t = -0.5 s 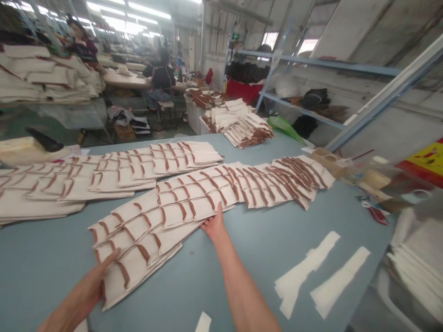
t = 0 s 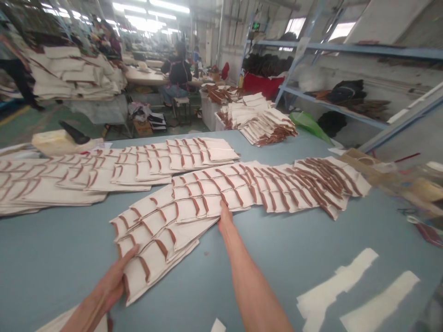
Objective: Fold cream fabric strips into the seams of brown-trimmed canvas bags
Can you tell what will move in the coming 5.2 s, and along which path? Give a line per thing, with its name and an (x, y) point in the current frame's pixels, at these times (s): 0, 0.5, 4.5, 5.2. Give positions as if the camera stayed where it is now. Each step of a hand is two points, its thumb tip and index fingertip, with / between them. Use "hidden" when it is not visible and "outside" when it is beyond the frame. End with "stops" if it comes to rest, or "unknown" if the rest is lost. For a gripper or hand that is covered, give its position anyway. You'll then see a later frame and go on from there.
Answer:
bunch of brown-trimmed canvas bags: (176, 219) (153, 251) hidden hidden
bunch of brown-trimmed canvas bags: (267, 187) (267, 187) (267, 187) (258, 184)
left hand: (143, 243)/(148, 240) (121, 257)/(127, 257) unknown

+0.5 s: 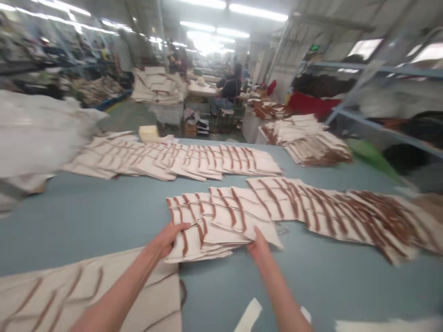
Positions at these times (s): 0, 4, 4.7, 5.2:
bunch of brown-trimmed canvas bags: (216, 222) hidden hidden (160, 299)
bunch of brown-trimmed canvas bags: (305, 206) (305, 206) (303, 200) (297, 225)
right hand: (256, 221)/(253, 222) (352, 230)/(340, 229) (337, 217)/(329, 217) (299, 242)/(300, 240)

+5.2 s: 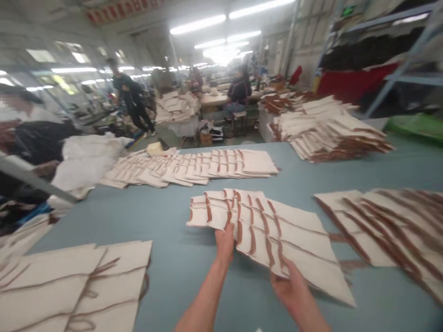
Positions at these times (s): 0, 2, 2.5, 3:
bunch of brown-trimmed canvas bags: (395, 231) (395, 231) (384, 224) (368, 226)
right hand: (266, 256)/(269, 254) outside outside outside

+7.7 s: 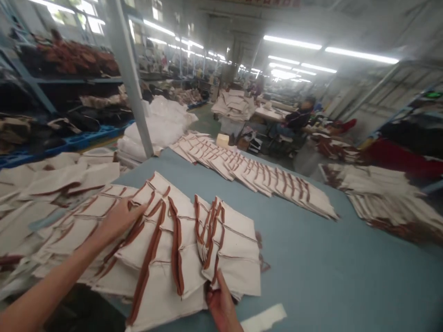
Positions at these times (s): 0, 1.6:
bunch of brown-trimmed canvas bags: (190, 249) (191, 236)
left hand: (147, 198)/(142, 197) (187, 258)/(197, 258)
right hand: (217, 269)/(215, 268) (224, 258)/(219, 265)

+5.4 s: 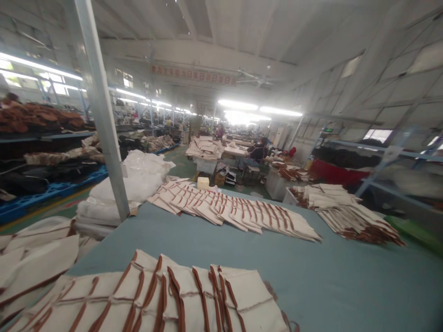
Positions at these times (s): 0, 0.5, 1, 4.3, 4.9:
bunch of brown-trimmed canvas bags: (194, 201) (194, 201) (194, 201) (189, 222) (188, 220)
bunch of brown-trimmed canvas bags: (273, 219) (273, 219) (273, 219) (273, 219) (253, 214)

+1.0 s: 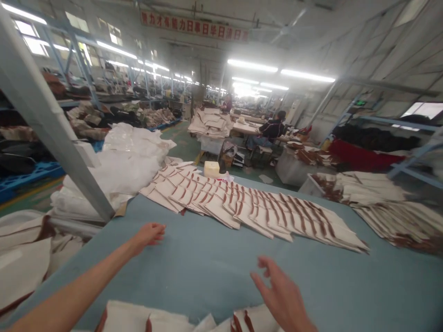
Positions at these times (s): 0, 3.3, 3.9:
bunch of brown-trimmed canvas bags: (197, 196) (195, 229) (193, 226)
bunch of brown-trimmed canvas bags: (301, 218) (301, 218) (274, 214)
left hand: (168, 223)/(167, 225) (216, 231)/(219, 223) (236, 228)/(239, 222)
right hand: (255, 271)/(256, 263) (281, 249)/(287, 228) (266, 231)/(266, 220)

